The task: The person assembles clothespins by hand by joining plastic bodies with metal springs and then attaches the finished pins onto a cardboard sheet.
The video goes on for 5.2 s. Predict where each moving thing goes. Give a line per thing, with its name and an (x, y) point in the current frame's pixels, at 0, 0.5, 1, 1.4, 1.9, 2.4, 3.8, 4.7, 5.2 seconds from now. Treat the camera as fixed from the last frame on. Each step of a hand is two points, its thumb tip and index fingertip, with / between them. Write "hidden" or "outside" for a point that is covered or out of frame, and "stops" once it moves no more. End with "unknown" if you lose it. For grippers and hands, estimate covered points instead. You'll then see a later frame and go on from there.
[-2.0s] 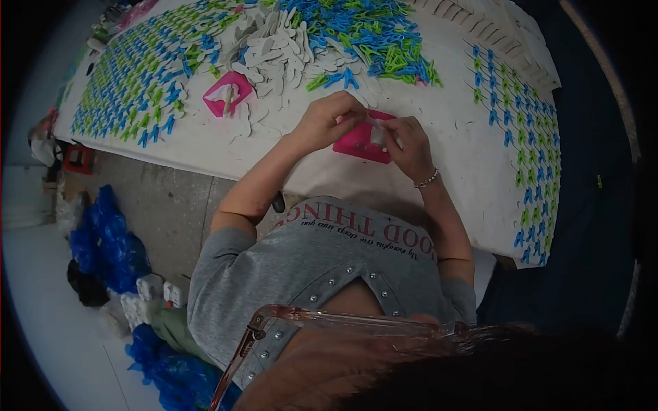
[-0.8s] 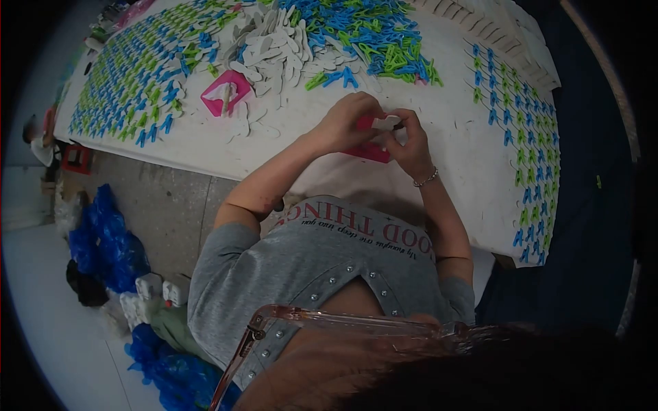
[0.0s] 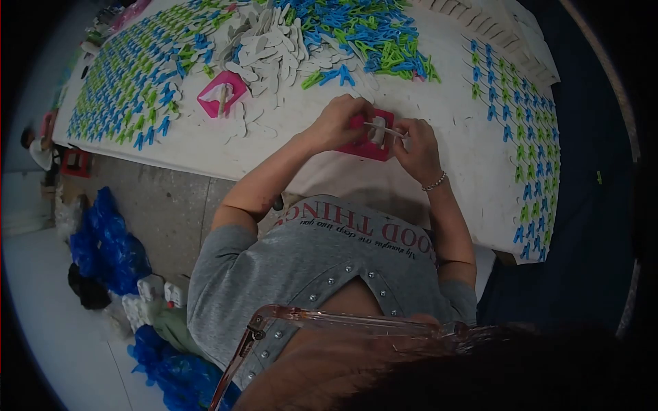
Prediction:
white insole-shaped strip: (383, 128) (396, 104) (341, 74) (350, 82) (360, 93) (431, 96) (507, 146) stops
blue clothespin: hidden hidden hidden (403, 75) (379, 107) (437, 109) (507, 155) stops
white insole-shaped strip: hidden hidden hidden hidden hidden hidden hidden (327, 42) (370, 100)
left hand: (362, 129)/(369, 116) (382, 124)/(384, 112) (341, 91)/(340, 81) (352, 102)/(352, 86) (359, 116)/(356, 93) (358, 105)/(359, 77) (328, 67)/(328, 58) (327, 46)/(321, 42) (362, 87)/(368, 83)
right hand: (400, 139)/(400, 127) (409, 118)/(408, 100) (401, 67)/(398, 65) (414, 82)/(416, 69) (391, 123)/(393, 104) (440, 126)/(441, 123) (421, 109)/(422, 116) (420, 113)/(421, 113) (385, 120)/(383, 111)

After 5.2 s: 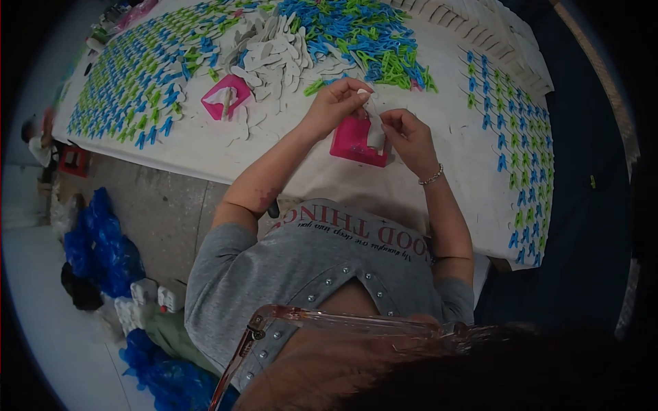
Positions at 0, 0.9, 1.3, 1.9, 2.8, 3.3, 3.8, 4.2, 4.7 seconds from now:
white insole-shaped strip: (371, 107) (379, 134) (399, 130) (384, 116) (398, 134) (371, 92) (358, 89) (369, 101) (377, 113)
green clothespin: hidden hidden hidden hidden hidden hidden (391, 80) (381, 115) (382, 126)
left hand: (364, 94)/(369, 90) (360, 129)/(364, 125) (370, 131)/(371, 128) (371, 124)/(374, 113) (376, 138)/(380, 126) (364, 113)/(364, 97) (355, 108)/(358, 90) (362, 122)/(365, 100) (365, 132)/(372, 107)
right hand: (384, 126)/(383, 117) (395, 142)/(392, 136) (407, 131)/(403, 121) (380, 133)/(382, 115) (413, 138)/(411, 120) (408, 92)/(405, 80) (402, 94)/(408, 93) (395, 127)/(405, 123) (398, 129)/(395, 124)

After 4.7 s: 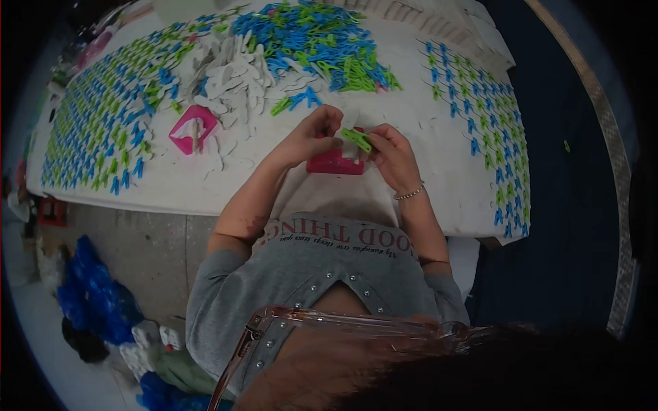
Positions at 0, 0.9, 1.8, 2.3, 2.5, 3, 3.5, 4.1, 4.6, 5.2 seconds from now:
white insole-shaped strip: (349, 125) hidden (455, 121) stops
green clothespin: (357, 139) (458, 129) stops
white insole-shaped strip: hidden (263, 73) (305, 84) (341, 129) (339, 133) (351, 141) (364, 134) (345, 134) (360, 144) (331, 100)
left hand: (339, 145)/(342, 119) (268, 83)/(260, 77) (300, 73)/(299, 65) (328, 126)/(329, 122) (325, 130)/(327, 125) (331, 145)/(335, 140) (351, 150)/(351, 141) (338, 144)/(341, 126) (340, 151)/(343, 136) (332, 123)/(325, 108)
right hand: (371, 137)/(368, 133) (456, 129)/(461, 128) (395, 125)/(396, 120) (358, 142)/(356, 134) (354, 140)/(352, 135) (370, 151)/(366, 144) (372, 143)/(372, 129) (354, 146)/(354, 131) (374, 152)/(372, 138) (365, 102)/(364, 89)

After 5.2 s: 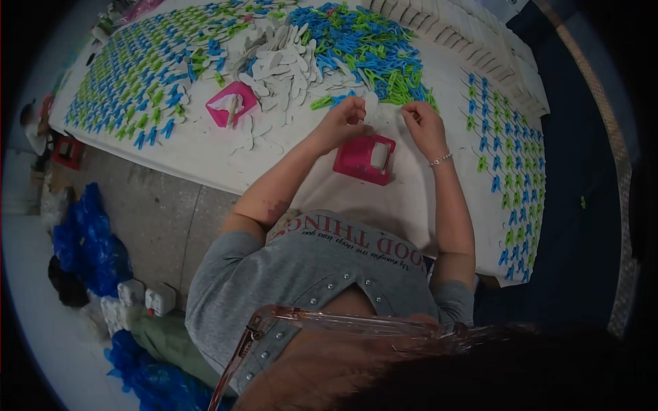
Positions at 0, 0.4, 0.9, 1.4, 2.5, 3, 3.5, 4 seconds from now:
white insole-shaped strip: (369, 109) (363, 105) (372, 115) (375, 127) (468, 135) stops
blue clothespin: hidden (384, 93) (414, 131) (385, 137) (469, 141) stops
left hand: (369, 130)/(365, 113) (359, 122)/(357, 107) (365, 136)/(365, 116) (367, 143)/(371, 125) (364, 124)/(365, 97) (363, 119)/(363, 96) (358, 113)/(357, 93) (353, 103)/(356, 99)
right hand: (404, 117)/(405, 104) (388, 96)/(393, 85) (425, 136)/(422, 135) (395, 149)/(403, 142) (472, 145)/(466, 143) (480, 170)/(484, 177) (480, 171)/(483, 177) (489, 163)/(492, 174)

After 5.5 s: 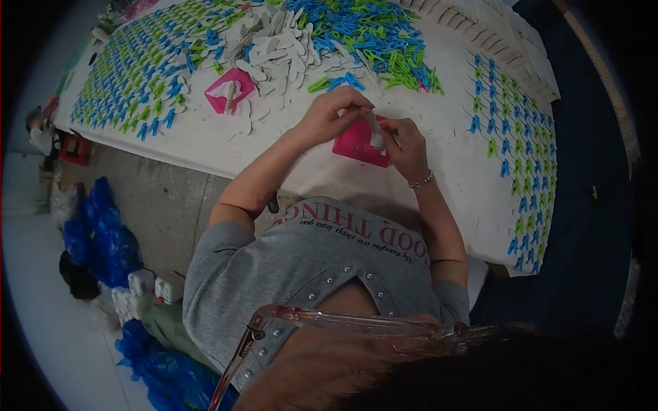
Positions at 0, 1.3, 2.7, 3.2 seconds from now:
white insole-shaped strip: (371, 121) (379, 124) (367, 91) (356, 85)
green clothespin: hidden hidden (390, 80) (410, 79)
left hand: (361, 111)/(368, 105) (372, 128)/(376, 111) (364, 112)/(361, 92) (354, 103)/(357, 84)
right hand: (385, 130)/(384, 124) (382, 135)/(385, 118) (400, 94)/(392, 83) (416, 89)/(420, 84)

